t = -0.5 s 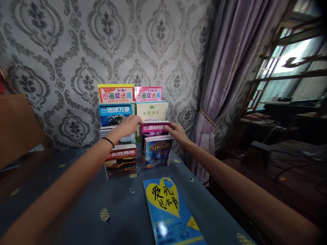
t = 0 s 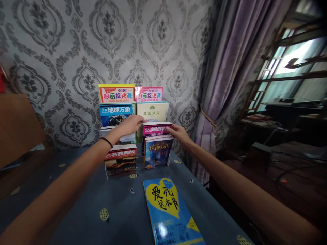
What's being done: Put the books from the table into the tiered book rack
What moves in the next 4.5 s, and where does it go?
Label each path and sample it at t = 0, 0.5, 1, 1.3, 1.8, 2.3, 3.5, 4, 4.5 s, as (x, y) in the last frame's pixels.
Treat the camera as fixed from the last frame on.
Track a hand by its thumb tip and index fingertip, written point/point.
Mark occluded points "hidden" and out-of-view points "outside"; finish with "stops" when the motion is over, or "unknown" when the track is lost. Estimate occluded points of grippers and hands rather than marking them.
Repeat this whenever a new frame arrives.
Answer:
left hand: (140, 123)/(145, 125) (140, 126)/(145, 125) (139, 125)/(144, 126) (138, 125)/(145, 124) (138, 126)/(144, 125) (138, 126)/(143, 125) (135, 129)/(144, 127) stops

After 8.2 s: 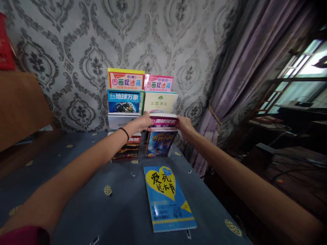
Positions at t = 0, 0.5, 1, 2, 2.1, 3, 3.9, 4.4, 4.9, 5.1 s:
blue book with yellow heart: (167, 195) (167, 195) (167, 195) (167, 195) (167, 195) (158, 192) (151, 194) (158, 191) stops
left hand: (155, 125)/(158, 113) (152, 128)/(156, 114) (154, 128)/(154, 110) (146, 166)/(155, 156) (147, 179)/(152, 166) (147, 179)/(145, 165) (134, 139)/(133, 130) (132, 139)/(125, 137) (129, 140)/(122, 138) (129, 140)/(122, 138)
right hand: (174, 116)/(177, 120) (175, 114)/(177, 119) (175, 115)/(177, 119) (177, 156)/(174, 154) (170, 169)/(167, 166) (161, 177)/(160, 171) (155, 171)/(152, 169) stops

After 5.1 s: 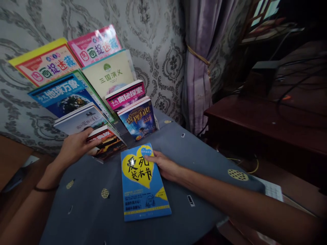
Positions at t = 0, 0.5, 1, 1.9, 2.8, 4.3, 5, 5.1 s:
blue book with yellow heart: (144, 181) (140, 184) (138, 185) (136, 187) (124, 182) (134, 189) stops
left hand: (99, 139)/(92, 140) (100, 137)/(96, 127) (98, 140)/(103, 129) (110, 154)/(114, 149) (110, 155)/(114, 151) stops
right hand: (141, 157)/(140, 156) (141, 156)/(139, 156) (141, 158)/(138, 155) (140, 159)/(138, 156) (133, 150)/(133, 146) (139, 161)/(141, 154) (93, 139)/(86, 134) (93, 140)/(86, 135)

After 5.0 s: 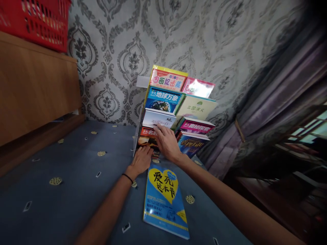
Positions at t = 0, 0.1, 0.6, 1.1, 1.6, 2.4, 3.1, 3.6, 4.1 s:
red and black landmarks book: (148, 140) (148, 140) (148, 140) (148, 142) (150, 142) (158, 140) (220, 209) (225, 217) (225, 217)
right hand: (157, 136)/(153, 128) (157, 136)/(153, 129) (153, 134)/(152, 131) (149, 133)/(147, 129) (150, 132)/(149, 128) (159, 129)/(158, 130) (208, 174)/(210, 180) (169, 190)/(167, 175) (172, 178)/(176, 169)

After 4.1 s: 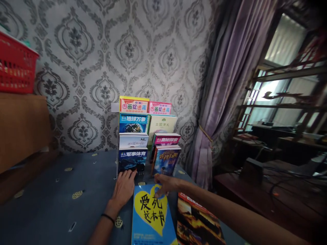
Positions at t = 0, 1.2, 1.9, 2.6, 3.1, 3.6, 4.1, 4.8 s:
blue book with yellow heart: (153, 219) (149, 157) (138, 162) (133, 164) stops
left hand: (131, 179)/(136, 171) (127, 169)/(130, 165) (125, 162)/(122, 167) (121, 161)/(117, 161) (123, 162)/(118, 163) (122, 159)/(119, 155) (122, 157)/(120, 147) (122, 158)/(120, 147)
right hand: (154, 200)/(158, 188) (154, 158)/(152, 154) (142, 163)/(139, 159) (139, 165)/(142, 163) (142, 168)/(144, 166) (141, 169)/(142, 160) (138, 169)/(143, 158) (144, 156)/(145, 145)

